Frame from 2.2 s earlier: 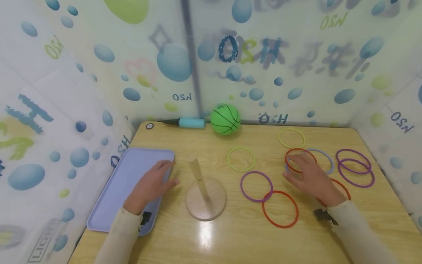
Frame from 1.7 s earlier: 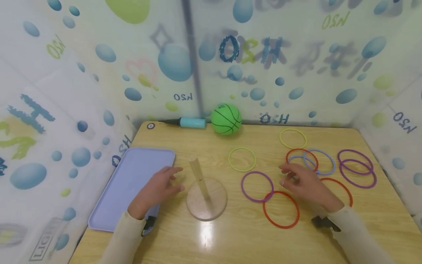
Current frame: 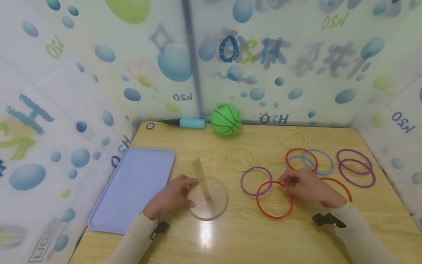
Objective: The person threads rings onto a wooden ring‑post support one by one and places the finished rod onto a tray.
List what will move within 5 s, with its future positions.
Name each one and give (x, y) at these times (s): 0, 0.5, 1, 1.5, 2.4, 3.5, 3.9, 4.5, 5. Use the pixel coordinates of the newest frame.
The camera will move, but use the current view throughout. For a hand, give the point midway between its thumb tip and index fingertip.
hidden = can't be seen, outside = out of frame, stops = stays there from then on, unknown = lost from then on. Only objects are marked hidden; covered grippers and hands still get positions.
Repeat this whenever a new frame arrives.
red plastic ring: (274, 200) (286, 199) (277, 184) (259, 167) (203, 163) (218, 192) (219, 195) stops
purple plastic ring: (256, 181) (256, 193) stops
right hand: (281, 187) (290, 185) (283, 173) (270, 156) (217, 153) (228, 184) (228, 188) (239, 183) (254, 179)

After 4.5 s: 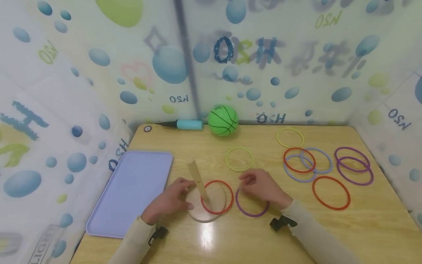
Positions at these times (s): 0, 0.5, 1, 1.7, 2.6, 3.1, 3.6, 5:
purple plastic ring: (253, 199) (253, 199) (255, 197) (252, 183) (242, 171) (208, 166) (201, 177) (217, 196)
right hand: (237, 184) (252, 180) (254, 185) (257, 173) (254, 158) (226, 152) (213, 166) (224, 187)

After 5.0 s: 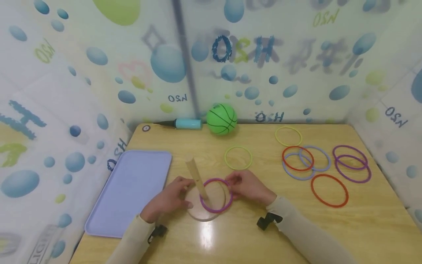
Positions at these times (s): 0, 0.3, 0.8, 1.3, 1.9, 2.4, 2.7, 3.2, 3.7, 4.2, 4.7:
yellow-green plastic ring: (238, 158) (238, 158) (238, 158) (238, 158) (238, 160) (237, 161) (235, 160) (234, 158) (229, 149) (203, 162) (202, 177)
right hand: (223, 186) (223, 186) (236, 166) (244, 147) (244, 151) (245, 154) (244, 153) (244, 150) (244, 145) (221, 156) (216, 169)

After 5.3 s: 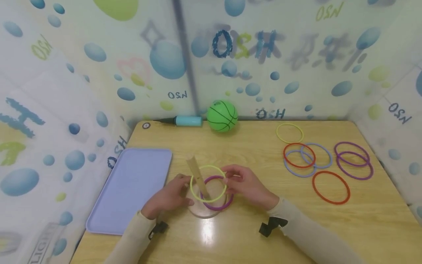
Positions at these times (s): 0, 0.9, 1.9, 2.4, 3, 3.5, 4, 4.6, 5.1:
yellow-green plastic ring: (208, 184) (213, 188) (216, 189) stops
right hand: (219, 176) (221, 181) (226, 182) (233, 175) (249, 164) (266, 156) (290, 146) (314, 140) (313, 144)

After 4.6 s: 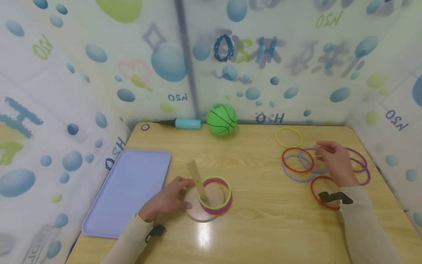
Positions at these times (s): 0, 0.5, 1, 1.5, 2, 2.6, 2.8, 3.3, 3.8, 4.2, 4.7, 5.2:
red plastic ring: (298, 160) (298, 160) (298, 160) (297, 158) (296, 151) (283, 147) (277, 147) (259, 149) (225, 151) (203, 159) (204, 167) (209, 179)
right hand: (313, 145) (312, 148) (310, 151) (306, 153) (307, 148) (297, 143) (291, 144) (274, 143) (243, 142) (219, 148) (216, 157) (219, 169)

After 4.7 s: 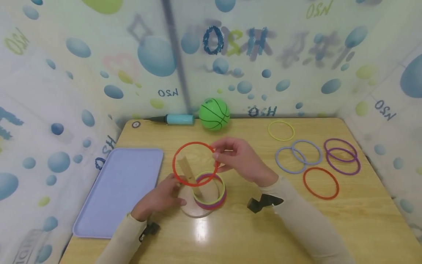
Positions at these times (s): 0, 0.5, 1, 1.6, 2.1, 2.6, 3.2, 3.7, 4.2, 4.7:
red plastic ring: (196, 164) (202, 176) (207, 184) (209, 187) stops
right hand: (208, 153) (212, 165) (214, 174) (216, 178) (223, 175) (237, 168) (261, 153) (281, 143) (297, 137) (309, 138)

